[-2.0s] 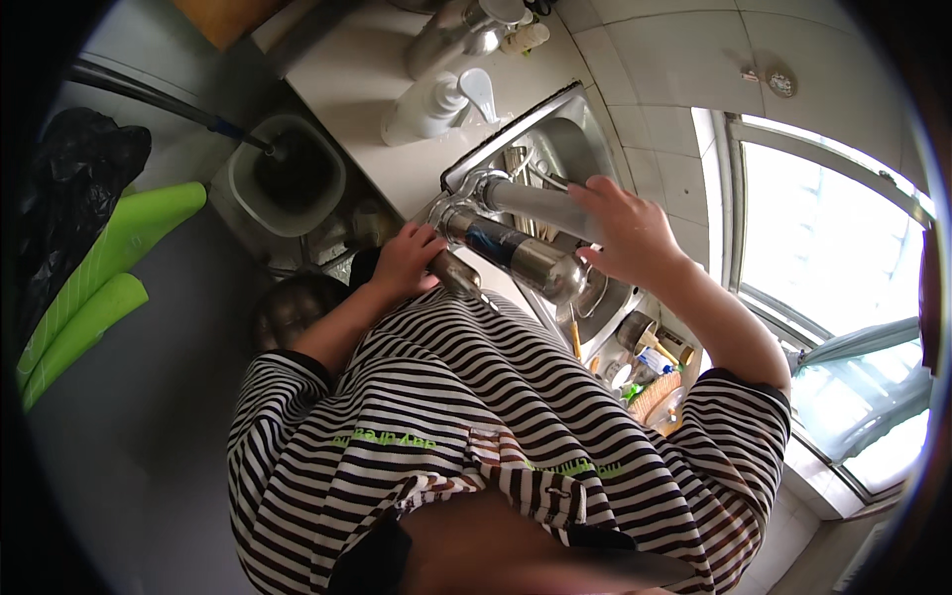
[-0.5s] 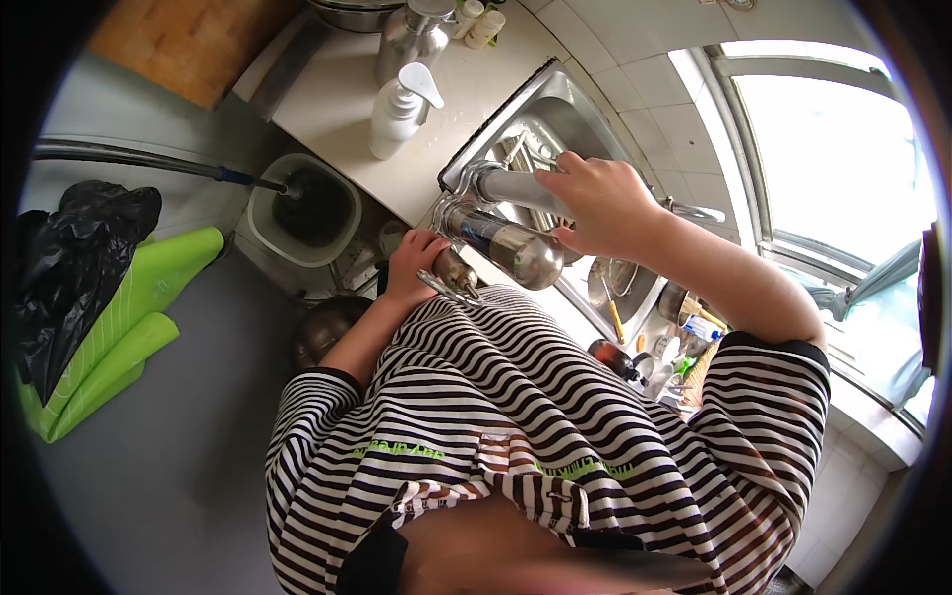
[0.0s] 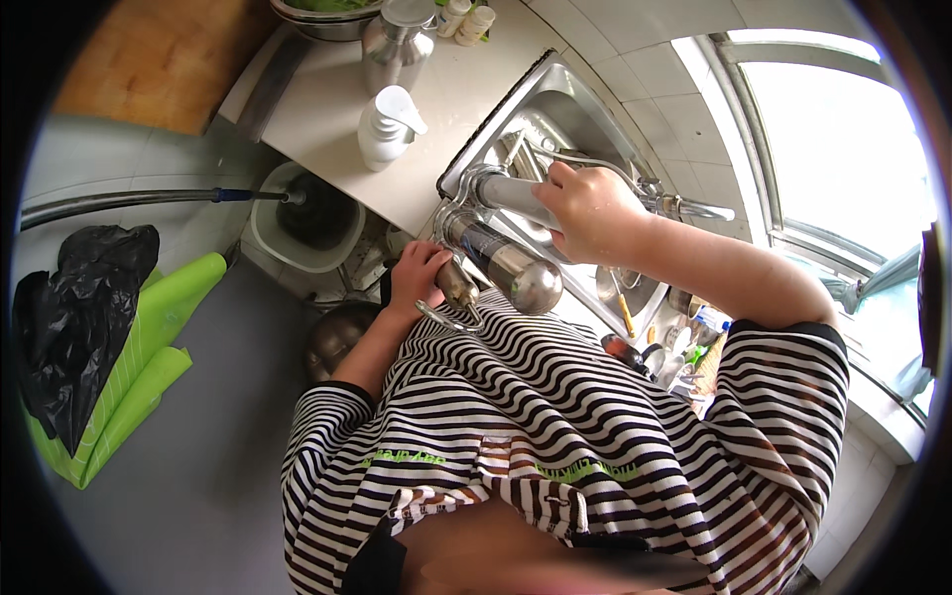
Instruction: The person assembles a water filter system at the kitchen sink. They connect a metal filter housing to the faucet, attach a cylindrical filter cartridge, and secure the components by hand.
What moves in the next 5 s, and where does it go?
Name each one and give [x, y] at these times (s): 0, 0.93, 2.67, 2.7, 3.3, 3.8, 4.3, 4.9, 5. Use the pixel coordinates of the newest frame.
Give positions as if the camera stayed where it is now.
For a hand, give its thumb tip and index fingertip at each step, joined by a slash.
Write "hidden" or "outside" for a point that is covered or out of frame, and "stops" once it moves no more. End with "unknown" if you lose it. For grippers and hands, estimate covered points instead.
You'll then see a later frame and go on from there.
steel water filter unit with spout: [473, 242] [454, 232] [465, 224] [467, 226] [480, 231] stops
cylindrical steel filter housing: hidden [542, 183] [755, 243] [749, 242] [585, 219] [532, 202] stops
white filter cartridge: [521, 198] [499, 180] [527, 175] [525, 176] [492, 186] hidden hidden hidden hidden
right hand: [565, 224]/[554, 205] [561, 212]/[572, 197] [835, 340]/[867, 250] [834, 337]/[865, 241] [658, 257]/[632, 194] [603, 240]/[567, 196] [599, 240]/[574, 189] [596, 242]/[572, 188] [599, 239]/[580, 182]

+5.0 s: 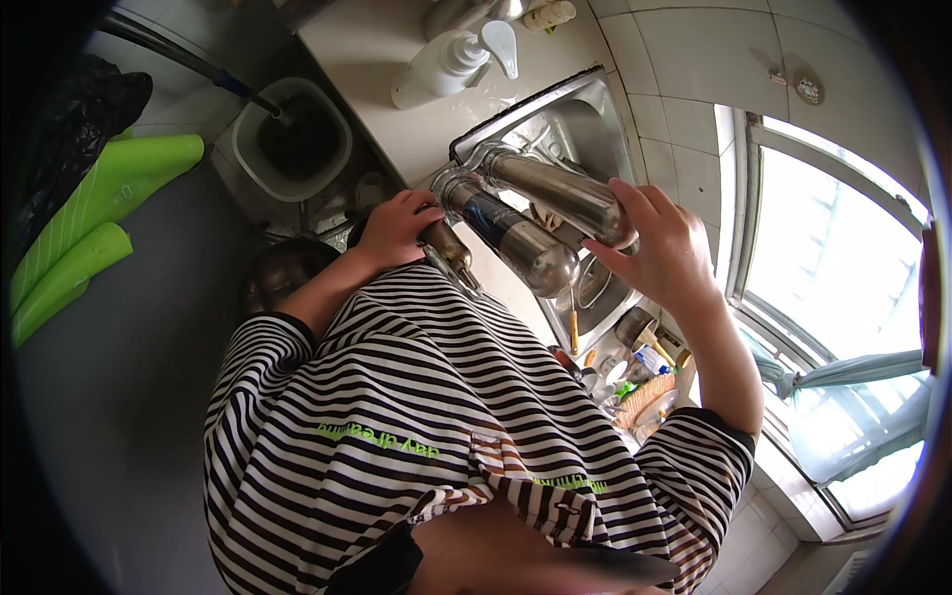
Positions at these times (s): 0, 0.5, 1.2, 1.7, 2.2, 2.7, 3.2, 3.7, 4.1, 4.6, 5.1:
steel water filter unit with spout: [479, 210] [479, 210] [479, 210] [479, 209] [479, 209] [479, 209] [479, 208] [478, 208] [512, 195] [534, 189] [535, 189]
cylindrical steel filter housing: [558, 189] [558, 189] [556, 190] [557, 191] [558, 190] [557, 188] [557, 188] [556, 188] [587, 165] [599, 161] [603, 160]
left hand: [428, 244]/[441, 214] [429, 244]/[441, 214] [429, 243]/[441, 213] [428, 240]/[441, 212] [423, 239]/[440, 213] [424, 239]/[440, 213] [429, 241]/[441, 213] [427, 241]/[441, 213] [463, 231]/[472, 203] [479, 226]/[487, 200] [478, 226]/[486, 199]
right hand: [607, 247]/[612, 189] [613, 250]/[612, 192] [606, 249]/[606, 194] [608, 248]/[613, 188] [608, 249]/[614, 190] [601, 254]/[611, 191] [610, 253]/[611, 196] [614, 247]/[604, 196] [645, 209]/[637, 165] [661, 196]/[655, 154] [661, 188]/[666, 142]

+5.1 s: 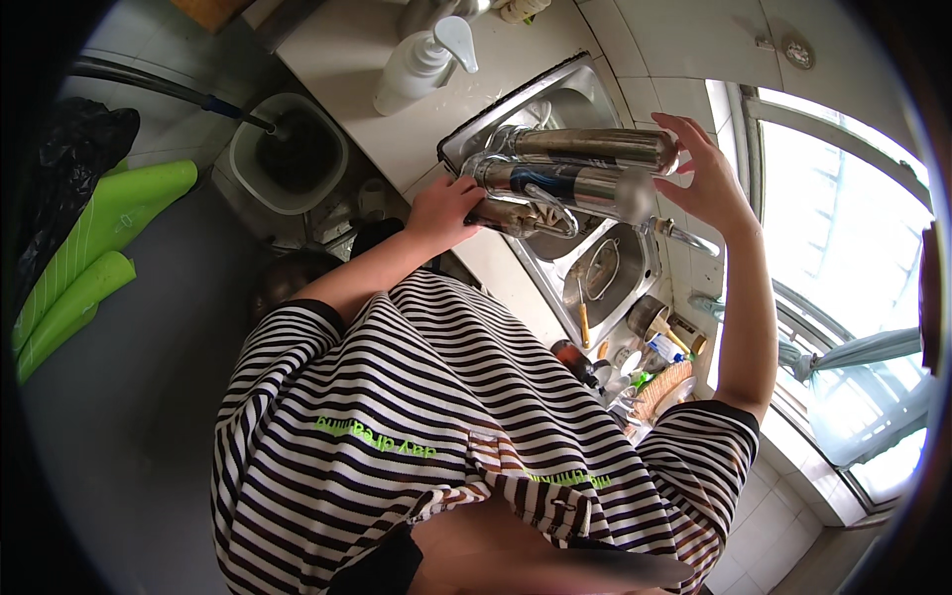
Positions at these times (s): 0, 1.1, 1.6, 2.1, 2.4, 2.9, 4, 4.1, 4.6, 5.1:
right hand: [655, 172]/[656, 123] [653, 171]/[658, 128] [652, 165]/[662, 129] [654, 164]/[668, 140] [649, 171]/[655, 132] [645, 166]/[657, 132] [648, 167]/[660, 133] [647, 166]/[661, 139] stops

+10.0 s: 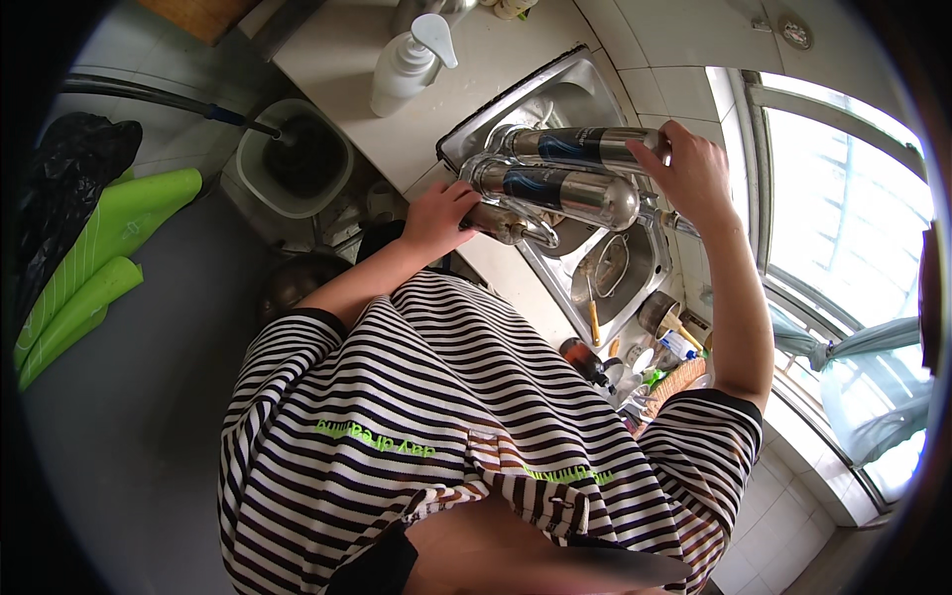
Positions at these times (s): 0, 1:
right hand: [634, 155]/[661, 139] [629, 184]/[616, 132]

